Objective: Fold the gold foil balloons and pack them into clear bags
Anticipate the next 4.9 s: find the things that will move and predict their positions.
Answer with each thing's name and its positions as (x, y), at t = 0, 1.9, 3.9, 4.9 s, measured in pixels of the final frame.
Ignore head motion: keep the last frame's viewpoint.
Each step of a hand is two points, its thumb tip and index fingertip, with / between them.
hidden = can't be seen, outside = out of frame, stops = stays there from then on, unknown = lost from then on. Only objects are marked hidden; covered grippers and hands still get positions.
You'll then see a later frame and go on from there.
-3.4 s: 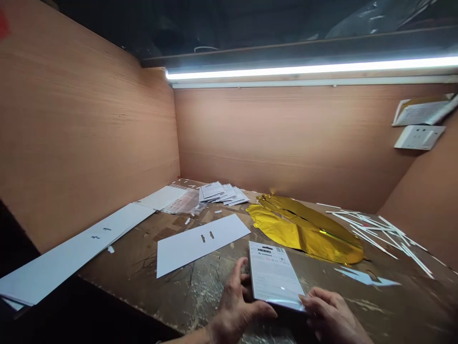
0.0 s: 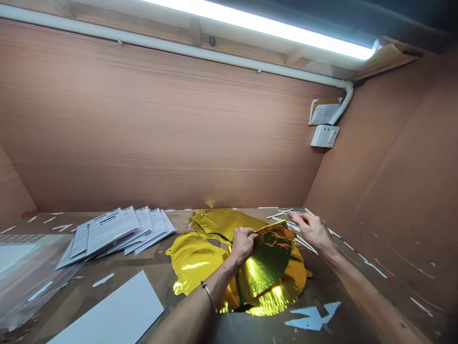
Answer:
gold foil balloon: (265, 263) (161, 189) outside outside
left hand: (256, 234)/(259, 240) (141, 161)/(150, 167) (76, 303)/(86, 304) outside
right hand: (285, 216)/(286, 226) (286, 191)/(294, 186) outside outside

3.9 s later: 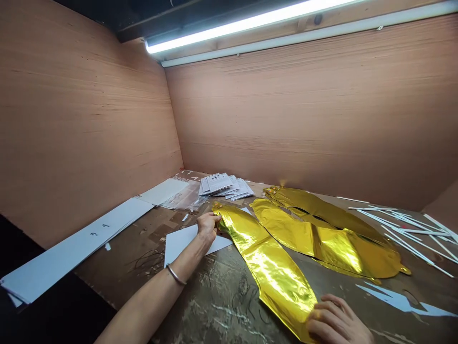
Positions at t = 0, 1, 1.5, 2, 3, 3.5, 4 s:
gold foil balloon: (266, 263) (289, 288) (266, 255) (266, 251) (272, 254) (272, 252) (279, 250)
left hand: (217, 206)/(219, 209) outside/(284, 304) (272, 276)/(264, 248) (274, 313)/(270, 255) (269, 313)/(272, 266) (256, 253)/(260, 253) (268, 264)/(271, 255)
right hand: (318, 332)/(308, 329) (316, 297)/(305, 290) (276, 249)/(279, 255) (273, 267)/(269, 261) (291, 288)/(280, 287) (286, 262)/(283, 261) (289, 259)/(286, 259)

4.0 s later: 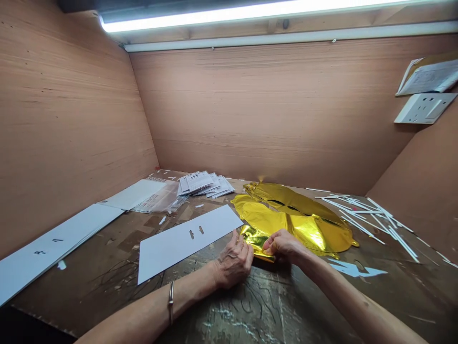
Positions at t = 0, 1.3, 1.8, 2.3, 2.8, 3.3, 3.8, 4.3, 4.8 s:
gold foil balloon: (258, 243) (243, 280) (233, 285) (212, 314) (230, 281) (239, 282) (243, 272) hidden hidden
white folding packaging card: (192, 237) (191, 290) (191, 289) (163, 322) (201, 269) (214, 259) (236, 255) (244, 274) (233, 263)
left hand: (248, 257)/(251, 248) outside/(189, 305) (127, 341)/(117, 317) outside (169, 248)/(174, 254) (187, 233)/(190, 232) (221, 265)/(229, 253) (247, 335)/(246, 259) (222, 247)/(217, 241)
right hand: (267, 250)/(265, 250) (251, 263)/(262, 267) (245, 266)/(251, 269) (228, 286)/(232, 288) (243, 265)/(249, 268) (252, 265)/(259, 270) (253, 257)/(258, 262) (263, 234)/(260, 235) (246, 256)/(243, 250)

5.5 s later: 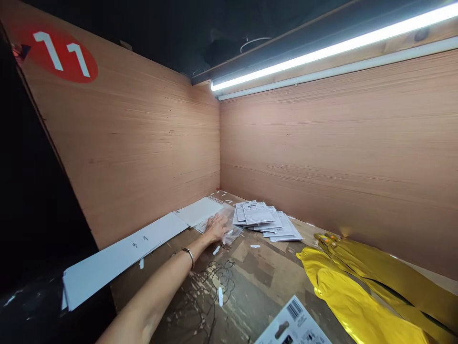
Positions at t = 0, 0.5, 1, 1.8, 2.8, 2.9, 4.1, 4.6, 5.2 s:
white folding packaging card: hidden hidden (331, 336) (357, 305) outside outside outside outside outside
clear plastic bag: (223, 224) (225, 219) (238, 192) hidden (289, 294) (293, 299) outside outside outside
left hand: (232, 226)/(232, 221) (225, 217)/(223, 216) (228, 197)/(229, 201) (306, 308)/(282, 274) (296, 298)/(293, 308) unknown

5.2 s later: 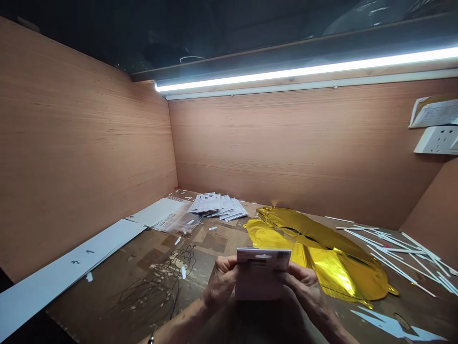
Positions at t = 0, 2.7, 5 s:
white folding packaging card: (261, 274) (249, 250) (255, 276)
clear plastic bag: (261, 271) (252, 252) (257, 283)
left hand: (250, 262)/(257, 261) (266, 268)/(264, 269) (265, 311)/(268, 293)
right hand: (278, 275)/(269, 266) (308, 282)/(308, 297) (373, 328)/(343, 303)

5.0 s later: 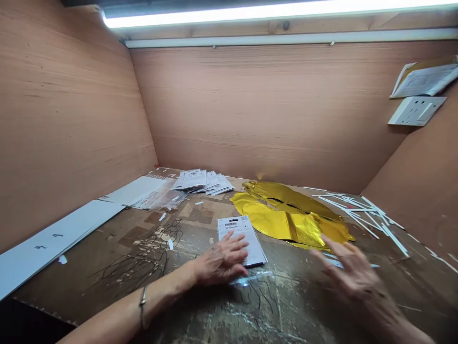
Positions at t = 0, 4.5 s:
white folding packaging card: (240, 240) (197, 177)
clear plastic bag: (242, 246) (197, 177)
right hand: (334, 267)/(313, 252) (328, 221)/(326, 216)

